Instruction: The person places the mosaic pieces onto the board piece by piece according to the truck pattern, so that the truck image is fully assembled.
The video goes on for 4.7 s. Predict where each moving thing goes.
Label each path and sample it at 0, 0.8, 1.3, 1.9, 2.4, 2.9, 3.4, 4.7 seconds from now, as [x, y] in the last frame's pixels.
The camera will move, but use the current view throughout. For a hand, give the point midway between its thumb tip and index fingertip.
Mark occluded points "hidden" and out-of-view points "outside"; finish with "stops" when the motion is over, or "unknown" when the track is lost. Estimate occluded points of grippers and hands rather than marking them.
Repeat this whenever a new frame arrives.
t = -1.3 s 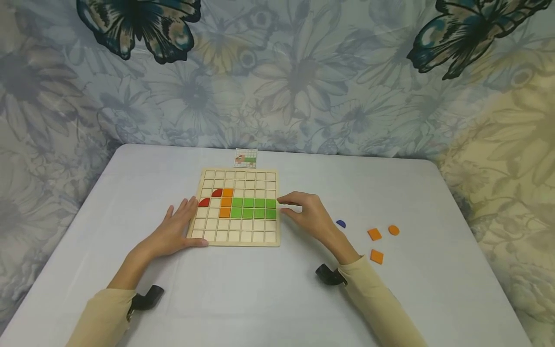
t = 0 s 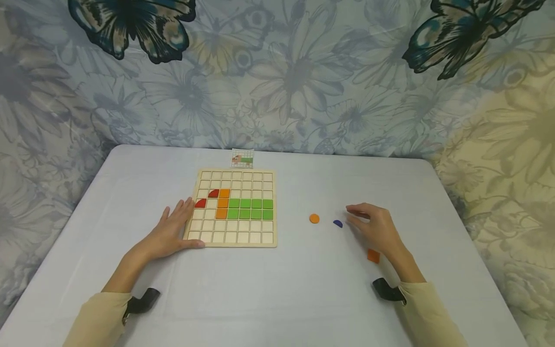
orange square tile: [370, 233] [370, 234] [370, 233] [372, 228] [365, 221] [353, 215] [340, 208] [307, 197]
right hand: [356, 215] [379, 229] [381, 234] [382, 230] [375, 222] [362, 217] [349, 210] [316, 199]

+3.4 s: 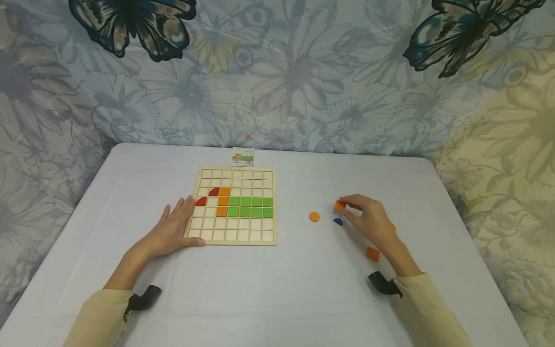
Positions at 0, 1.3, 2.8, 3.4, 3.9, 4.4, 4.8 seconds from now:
orange square tile: [340, 206] [308, 195] [267, 197] [250, 205] [234, 208] [221, 210] [210, 210]
right hand: [349, 208] [316, 197] [274, 199] [254, 206] [240, 209] [226, 211] [215, 210]

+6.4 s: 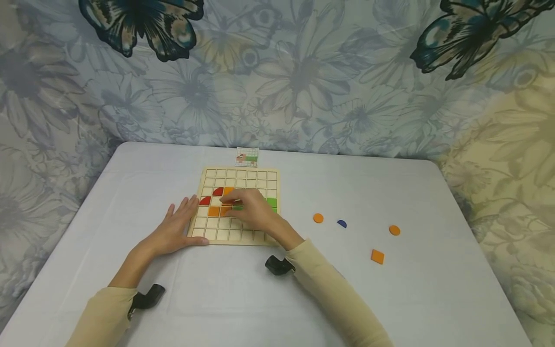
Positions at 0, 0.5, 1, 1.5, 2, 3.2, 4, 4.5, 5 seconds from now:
right hand: [230, 209] [248, 209] [260, 214] [278, 215] [300, 216] [346, 228] [385, 252] [390, 258] [386, 255]

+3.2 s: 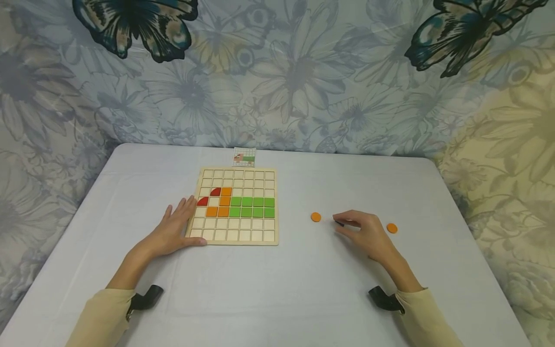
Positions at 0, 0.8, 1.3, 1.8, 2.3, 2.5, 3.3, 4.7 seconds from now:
orange square tile: [374, 254] [374, 254] [376, 252] [372, 249] [358, 239] [351, 236] [332, 230] [286, 214]
right hand: [343, 226] [382, 249] [387, 255] [383, 252] [369, 243] [363, 239] [343, 232] [294, 216]

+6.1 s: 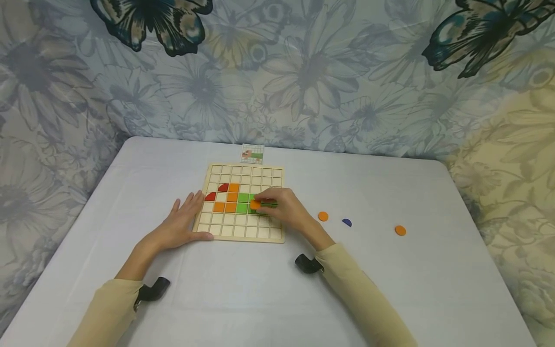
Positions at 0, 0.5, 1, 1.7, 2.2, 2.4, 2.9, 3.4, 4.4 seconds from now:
orange square tile: [255, 204] [238, 204] [222, 205] [210, 205] stops
right hand: [262, 205] [244, 205] [227, 206] [213, 205] [211, 206] [213, 205] [234, 202] [255, 201] [306, 200]

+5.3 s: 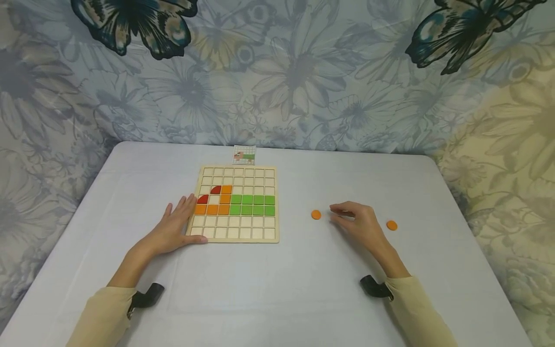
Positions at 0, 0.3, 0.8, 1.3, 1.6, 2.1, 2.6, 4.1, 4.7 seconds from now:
blue semicircle tile: [340, 219] [340, 219] [340, 218] [337, 218] [333, 212] [315, 203] [295, 200] [230, 199] [214, 199]
right hand: [340, 215] [352, 219] [350, 219] [345, 217] [340, 212] [323, 204] [300, 200] [234, 199] [216, 197]

